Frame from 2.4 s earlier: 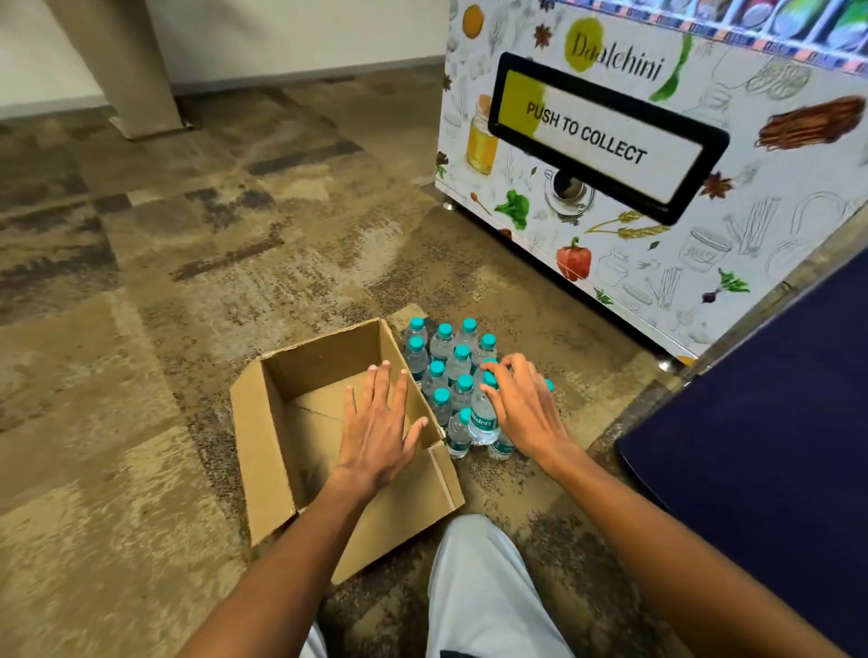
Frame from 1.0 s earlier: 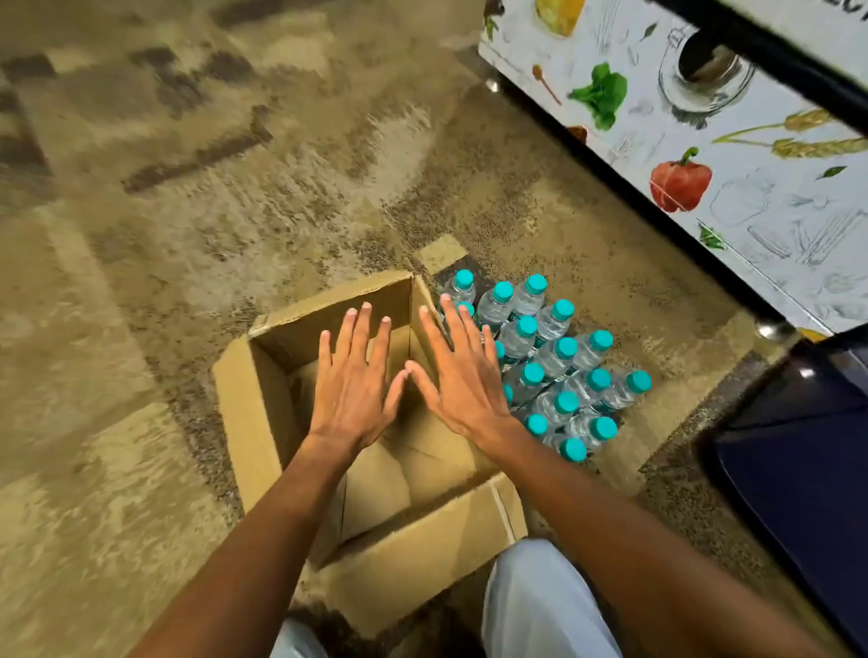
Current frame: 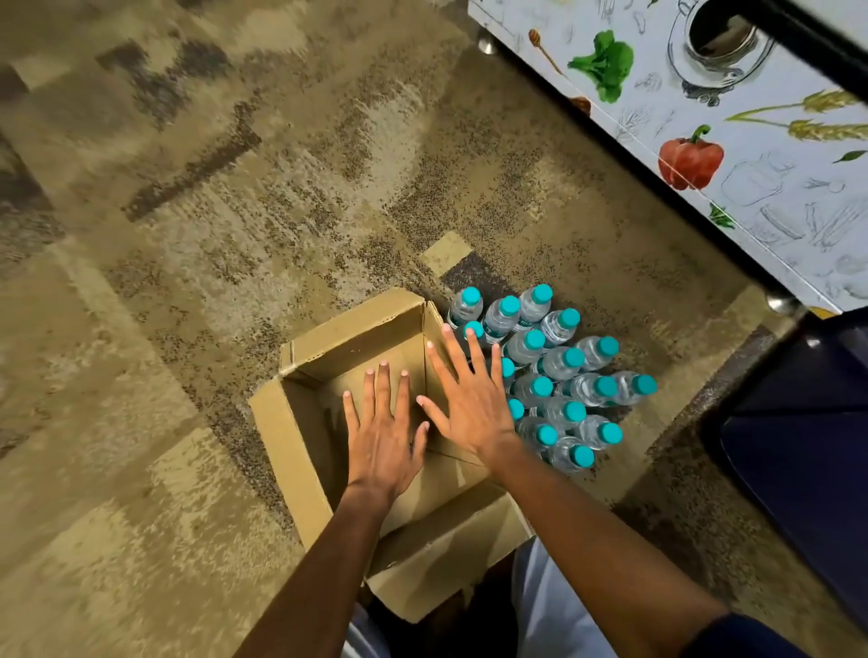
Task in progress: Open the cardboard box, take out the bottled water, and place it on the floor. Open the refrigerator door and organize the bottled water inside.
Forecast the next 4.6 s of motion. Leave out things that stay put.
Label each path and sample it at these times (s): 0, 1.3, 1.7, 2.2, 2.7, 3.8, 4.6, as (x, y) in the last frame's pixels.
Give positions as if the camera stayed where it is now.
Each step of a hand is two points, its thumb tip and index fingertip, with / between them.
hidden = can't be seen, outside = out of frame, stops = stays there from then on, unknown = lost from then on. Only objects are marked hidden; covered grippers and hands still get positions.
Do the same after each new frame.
left hand: (421, 420)/(397, 374) outside outside outside/(705, 619) unknown
right hand: (423, 396)/(437, 342) outside outside outside unknown

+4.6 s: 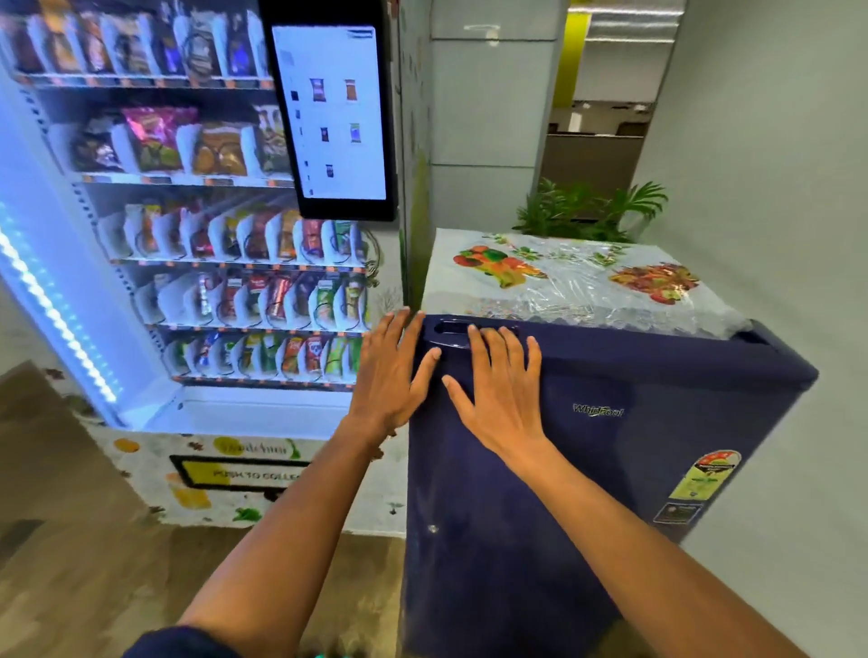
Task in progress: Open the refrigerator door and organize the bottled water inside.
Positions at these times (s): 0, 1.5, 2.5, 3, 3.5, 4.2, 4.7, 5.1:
dark blue refrigerator door: (583, 488) (583, 584) outside outside outside (822, 655) (826, 648) (819, 641)
left hand: (434, 348)/(419, 315) (528, 558)/(508, 526) unknown
right hand: (452, 376)/(482, 332) (591, 589)/(592, 526) outside outside outside outside outside outside

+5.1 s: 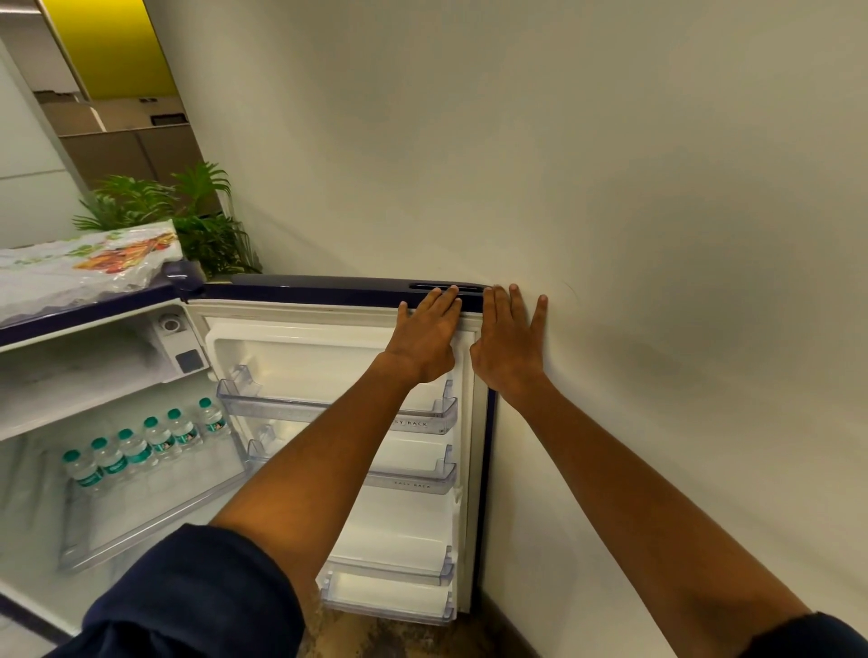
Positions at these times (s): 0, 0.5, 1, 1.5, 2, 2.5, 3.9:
dark blue refrigerator door: (359, 448) (383, 429) (383, 429) (383, 429) (383, 429) (383, 429) hidden
left hand: (451, 345)/(457, 293) (419, 351)/(404, 305) (274, 533)/(248, 482) (114, 608)/(76, 571) (37, 562)/(14, 529) (74, 538)/(52, 515) (113, 505)/(81, 493)
right hand: (476, 338)/(493, 286) (435, 358)/(459, 308) (301, 497)/(322, 438) (157, 560)/(187, 499) (85, 520)/(113, 468) (120, 504)/(130, 466) (116, 490)/(121, 462)

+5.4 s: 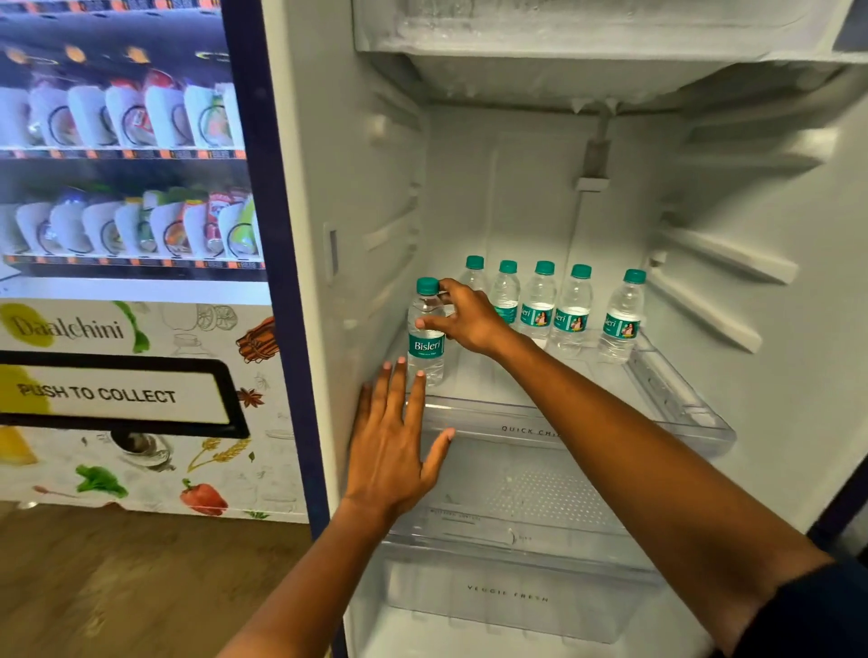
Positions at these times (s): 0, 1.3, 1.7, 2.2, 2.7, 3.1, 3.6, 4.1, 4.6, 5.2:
small teal-capped water bottle: (426, 332) (420, 343) (429, 359) stops
small teal-capped water bottle: (473, 282) (473, 282) (473, 282) (469, 306) (463, 344) (458, 351) (468, 362) stops
small teal-capped water bottle: (505, 297) (505, 297) (505, 297) (505, 297) (505, 297) (505, 297) (505, 297) (505, 307) (499, 307) (505, 356)
small teal-capped water bottle: (538, 305) (538, 305) (538, 305) (538, 305) (538, 305) (538, 305) (538, 305) (541, 309) (549, 314) (549, 356)
left hand: (449, 425)/(413, 369) (463, 447)/(416, 372) (463, 447)/(416, 371) (462, 448)/(416, 372) (459, 452)/(417, 373) (458, 438)/(414, 364) (496, 261)/(476, 229) (516, 291)/(523, 259) (499, 279)/(511, 273) (504, 307)/(526, 314)
right hand: (419, 319)/(431, 289) (414, 331)/(425, 303) (473, 283)/(492, 246) (457, 285)/(478, 257) (451, 316)/(465, 283) (440, 329)/(455, 300) (541, 269)/(556, 251) (539, 276)/(550, 262) (551, 285)/(560, 268) (550, 323)/(553, 270)

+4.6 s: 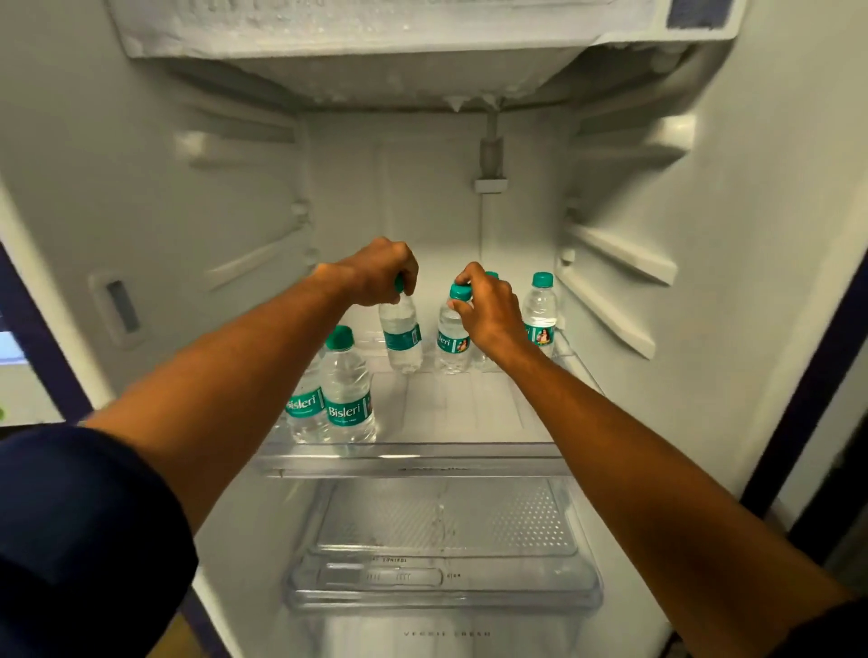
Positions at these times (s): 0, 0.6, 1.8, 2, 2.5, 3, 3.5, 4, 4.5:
small teal-capped water bottle: (400, 328) (381, 400) (392, 400) stops
small teal-capped water bottle: (454, 331) (433, 394) (441, 395) stops
small teal-capped water bottle: (490, 319) (490, 319) (490, 319) (490, 319) (490, 319) (490, 319) (489, 325) (483, 326) (497, 363)
small teal-capped water bottle: (540, 315) (540, 315) (540, 315) (540, 315) (540, 315) (540, 315) (533, 328) (533, 331) (542, 341)
left hand: (394, 299)/(407, 291) (381, 338)/(401, 345) (392, 354)/(410, 335) (392, 354)/(409, 335) (437, 300)/(423, 296) (485, 294)/(488, 270) (487, 300)/(501, 277) (482, 291)/(496, 275) (510, 310)/(516, 289)
right hand: (450, 301)/(460, 280) (435, 349)/(436, 289) (434, 351)/(431, 323) (435, 352)/(430, 323) (506, 279)/(510, 273) (529, 301)/(538, 263) (531, 290)/(537, 269) (537, 304)/(540, 284) (547, 317)/(547, 280)

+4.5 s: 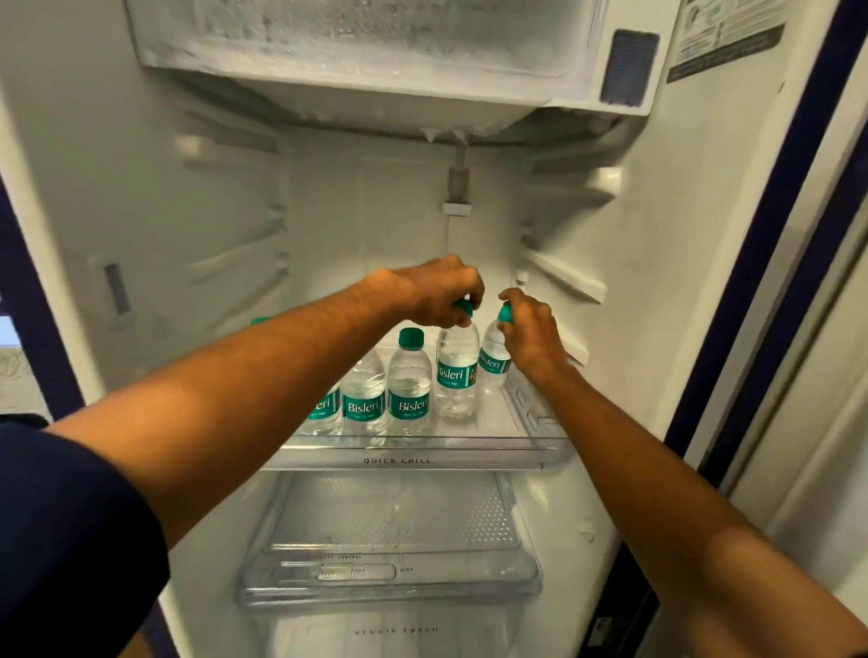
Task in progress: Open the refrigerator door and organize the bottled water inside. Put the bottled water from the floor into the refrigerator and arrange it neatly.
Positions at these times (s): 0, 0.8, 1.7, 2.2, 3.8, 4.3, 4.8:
small teal-capped water bottle: (457, 364) (456, 391) stops
small teal-capped water bottle: (496, 349) (505, 382) (519, 374) stops
left hand: (470, 317)/(476, 300) (470, 355)/(476, 329) (402, 404)/(381, 335) (313, 554)/(284, 485) outside outside outside
right hand: (501, 327)/(503, 295) (506, 346)/(494, 303) (425, 377)/(449, 316) (312, 542)/(339, 469) outside outside outside

